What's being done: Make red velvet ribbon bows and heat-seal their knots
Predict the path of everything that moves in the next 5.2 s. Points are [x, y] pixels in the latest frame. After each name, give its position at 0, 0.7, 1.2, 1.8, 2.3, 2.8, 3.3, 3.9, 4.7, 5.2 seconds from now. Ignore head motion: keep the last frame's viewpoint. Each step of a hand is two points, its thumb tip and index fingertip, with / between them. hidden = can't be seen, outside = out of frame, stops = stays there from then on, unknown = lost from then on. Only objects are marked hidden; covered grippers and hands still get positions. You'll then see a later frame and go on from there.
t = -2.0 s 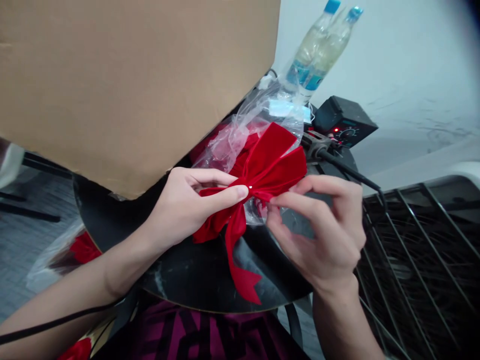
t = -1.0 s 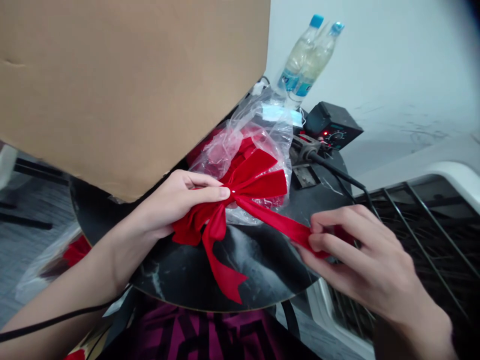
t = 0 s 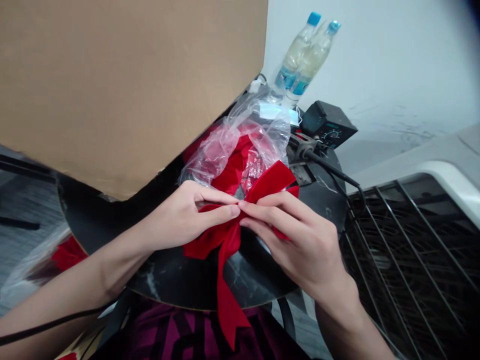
red velvet ribbon bow: [239, 211] [243, 219] [240, 226] [243, 223] [247, 228] [246, 230] [245, 226] [247, 225] [248, 213] [241, 208]
black soldering iron: [320, 161] [320, 161] [320, 161] [320, 161] [320, 161] [320, 161] [320, 161] [320, 161] [320, 161] [350, 166]
left hand: [240, 211]/[250, 206] [249, 227]/[255, 226] [242, 234]/[251, 238] [248, 231]/[249, 233] [246, 227]/[257, 227] [249, 229]/[257, 232] [251, 231]/[247, 212] [246, 222]/[255, 224] [245, 208]/[249, 215] [240, 201]/[244, 205]
right hand: [252, 221]/[241, 209] [251, 225]/[245, 213] [253, 227]/[243, 225] [253, 225]/[244, 223] [257, 221]/[251, 225] [252, 232]/[249, 220] [254, 234]/[249, 226] [255, 225]/[252, 210] [310, 163]/[324, 161] [348, 166]/[356, 164]

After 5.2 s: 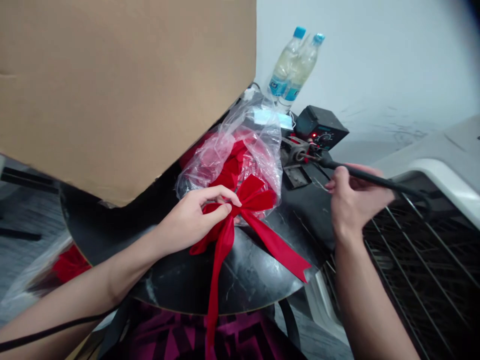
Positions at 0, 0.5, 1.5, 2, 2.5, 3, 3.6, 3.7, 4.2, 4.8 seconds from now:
black soldering iron: [339, 167] [331, 236] [294, 223] [289, 223] [287, 224] [282, 230] [277, 230] [277, 231] [277, 232] [381, 190]
left hand: [234, 204]/[238, 208] [234, 210]/[240, 211] [230, 212]/[240, 211] [230, 213]/[239, 210] [230, 212]/[239, 209] stops
right hand: [338, 167]/[346, 165] [340, 229]/[341, 234] [286, 219]/[293, 218] [282, 220]/[289, 219] [277, 222]/[287, 220] [280, 229]/[290, 227] [274, 230]/[285, 228] [273, 229]/[283, 228] [269, 229]/[279, 228] [387, 189]/[401, 196]

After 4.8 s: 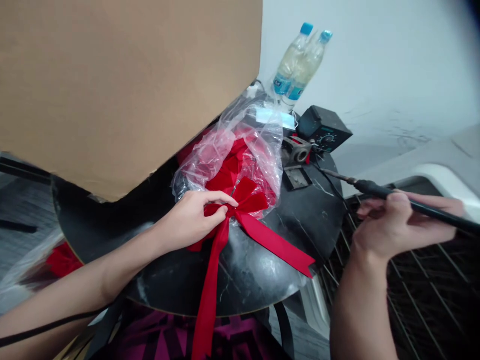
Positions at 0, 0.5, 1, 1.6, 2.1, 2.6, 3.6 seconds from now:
red velvet ribbon bow: [233, 211] [233, 212] [237, 209] [244, 216] [244, 221] [243, 217] [256, 220]
black soldering iron: [386, 194] [333, 165] [314, 159] [315, 166] stops
left hand: [227, 208]/[238, 207] [228, 208]/[238, 208] [231, 209]/[240, 202] [240, 226]/[242, 209] [239, 227]/[243, 210] [239, 224]/[241, 207] [240, 213]/[252, 210]
right hand: [391, 193]/[406, 201] [328, 165]/[336, 163] [304, 163]/[311, 155] [300, 172]/[299, 188] [295, 207]/[295, 216] [292, 229]/[288, 238] [267, 210]/[271, 243]

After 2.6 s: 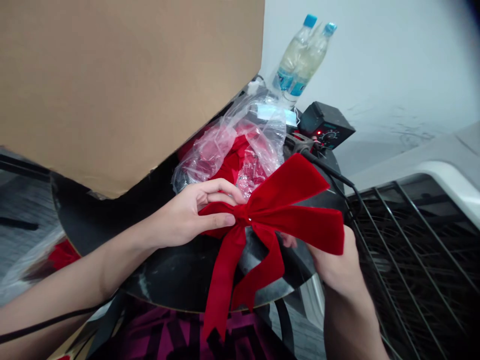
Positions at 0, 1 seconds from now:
red velvet ribbon bow: [245, 214] [258, 217]
left hand: [241, 221]/[242, 204] [242, 210]/[254, 206]
right hand: [294, 226]/[289, 235] [268, 207]/[273, 240]

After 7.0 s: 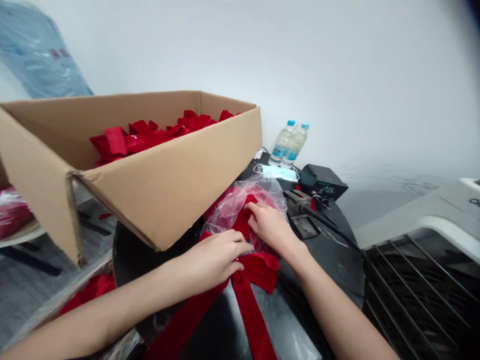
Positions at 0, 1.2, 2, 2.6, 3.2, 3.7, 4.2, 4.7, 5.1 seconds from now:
short red velvet strip: hidden [244, 216] [243, 220] [244, 219] [249, 213] [246, 216] [245, 217] [252, 223] [251, 220]
left hand: [249, 258]/[256, 251] [246, 220]/[245, 217] [241, 221]/[244, 223] [240, 221]/[245, 220] [237, 221]/[242, 220] [245, 209]/[244, 216] [244, 222]/[242, 224] [251, 231]/[258, 222] [250, 224]/[249, 213]
right hand: [252, 217]/[245, 209] [246, 217]/[246, 214] [249, 222]/[243, 222] [247, 223]/[245, 223] [255, 209]/[259, 209] [248, 226]/[249, 210] [256, 237]/[257, 216] [260, 232]/[260, 225] [257, 230]/[260, 208]

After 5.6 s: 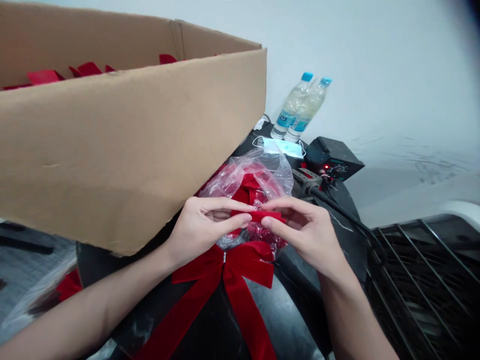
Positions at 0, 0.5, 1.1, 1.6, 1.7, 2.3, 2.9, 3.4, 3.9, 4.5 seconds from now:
red velvet ribbon bow: [224, 260] [224, 260] [224, 260] [224, 260] [224, 260] [224, 263] [223, 279] [223, 300] [242, 266] [245, 257]
short red velvet strip: [256, 216] [256, 219] [256, 224] [253, 228] [253, 227] [252, 314] [228, 324] [292, 355] [303, 276] [246, 259]
left hand: [253, 219]/[255, 210] [252, 220]/[253, 204] [253, 224]/[255, 209] [251, 233]/[255, 221] [248, 228]/[256, 219] [221, 270]/[231, 259] [215, 286]/[226, 276] [217, 338]/[246, 327] [251, 260]/[252, 277] [247, 252]/[250, 247]
right hand: [261, 221]/[261, 207] [258, 226]/[256, 218] [255, 233]/[254, 228] [253, 238]/[251, 234] [253, 234]/[249, 229] [261, 315]/[253, 326] [237, 332]/[230, 330] [298, 359]/[294, 359] [329, 295]/[314, 288] [246, 269]/[247, 277]

